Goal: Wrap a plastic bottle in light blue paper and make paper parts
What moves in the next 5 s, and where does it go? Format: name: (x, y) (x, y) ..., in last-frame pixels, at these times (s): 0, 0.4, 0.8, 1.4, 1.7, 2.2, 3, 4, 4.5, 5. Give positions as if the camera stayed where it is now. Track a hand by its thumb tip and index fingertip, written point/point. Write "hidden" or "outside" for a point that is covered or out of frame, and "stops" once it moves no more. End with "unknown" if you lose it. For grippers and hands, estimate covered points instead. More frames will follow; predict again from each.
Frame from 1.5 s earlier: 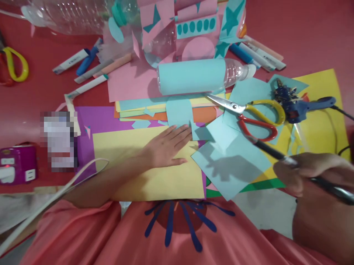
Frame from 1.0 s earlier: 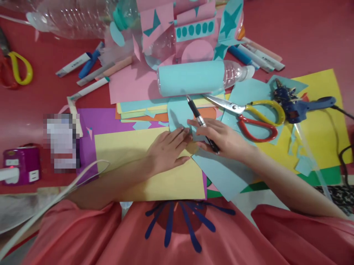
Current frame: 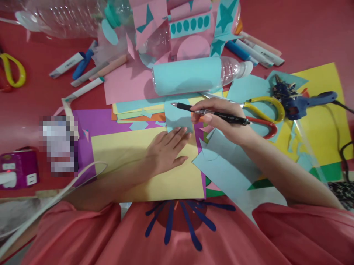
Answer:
black pen: (210, 113) (187, 114) (197, 123) (196, 126) (196, 126) (196, 126) (140, 108) stops
pale yellow paper sheet: (148, 166) (148, 166) (148, 166) (148, 166) (148, 166) (148, 166) (148, 166) (148, 164) (146, 136) (195, 130)
left hand: (186, 154)/(189, 135) (187, 154)/(188, 135) (187, 157)/(188, 135) (187, 160)/(188, 140) (186, 160)/(188, 140) (186, 160)/(188, 140) (187, 159)/(187, 139) (174, 138)/(172, 120) (128, 102)/(120, 113) (156, 110)/(152, 106)
right hand: (202, 115)/(190, 113) (173, 114)/(167, 116) (170, 126)/(171, 125) (171, 129)/(175, 129) (171, 129)/(175, 130) (171, 129)/(175, 130) (178, 121)/(168, 116) (189, 138)/(191, 138) (196, 142)/(183, 140) (233, 102)/(233, 104)

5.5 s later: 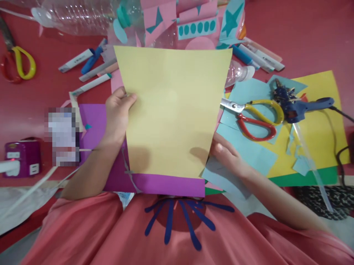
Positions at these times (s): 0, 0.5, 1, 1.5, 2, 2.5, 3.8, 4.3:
pale yellow paper sheet: (173, 114) (175, 109) (207, 134) (204, 146) (204, 144) (196, 143) (198, 148) (198, 147)
left hand: (141, 91)/(137, 94) (137, 91)/(133, 87) (176, 123)/(176, 115) (179, 128)/(163, 140) (178, 131)/(176, 134) (173, 137)/(164, 118) (176, 136)/(177, 115) (174, 132)/(180, 112)
right hand: (215, 142)/(197, 133) (215, 159)/(200, 150) (242, 136)/(254, 114) (169, 143)/(160, 107) (175, 138)/(173, 112) (191, 126)/(188, 122) (180, 111)/(187, 117) (180, 109)/(187, 116)

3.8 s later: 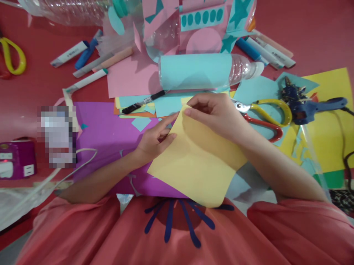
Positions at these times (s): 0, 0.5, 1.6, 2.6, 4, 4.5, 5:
black pen: (145, 102) (145, 102) (145, 102) (145, 102) (145, 102) (148, 100) (124, 88)
pale yellow paper sheet: (200, 151) (200, 151) (199, 162) (190, 159) (188, 145) hidden hidden
left hand: (177, 137)/(178, 115) (175, 134)/(181, 112) (177, 135)/(174, 130) (167, 121)/(165, 129) (153, 109)/(154, 114) (148, 107)/(152, 98) (149, 106)/(149, 91)
right hand: (182, 112)/(189, 118) (181, 110)/(189, 117) (178, 122)/(182, 128) (187, 125)/(190, 129) (219, 111)/(222, 114) unknown

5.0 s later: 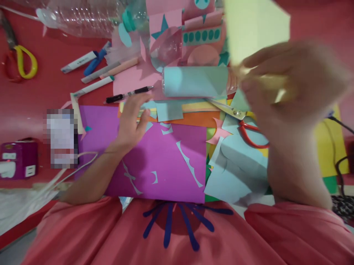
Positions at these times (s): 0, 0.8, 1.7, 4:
pale yellow paper sheet: hidden (227, 91) (216, 102) (193, 72)
left hand: (153, 111)/(153, 97) (174, 135)/(183, 118) (172, 120)/(174, 119) (155, 111)/(157, 103)

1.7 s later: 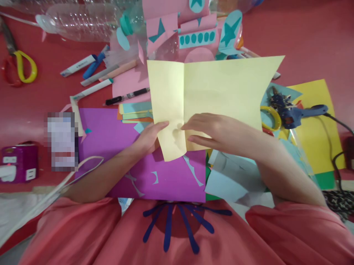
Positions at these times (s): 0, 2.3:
pale yellow paper sheet: (213, 102) (190, 73)
left hand: (171, 120)/(173, 119) (154, 112)/(156, 104)

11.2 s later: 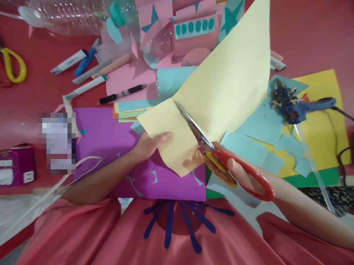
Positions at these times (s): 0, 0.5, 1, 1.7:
pale yellow paper sheet: (213, 99) (215, 97) (220, 96) (216, 107)
large scissors with red and yellow handles: hidden hidden (214, 147) (219, 152)
left hand: (172, 132)/(168, 118) (172, 132)/(168, 117) (142, 112)/(157, 106) (170, 129)/(172, 110)

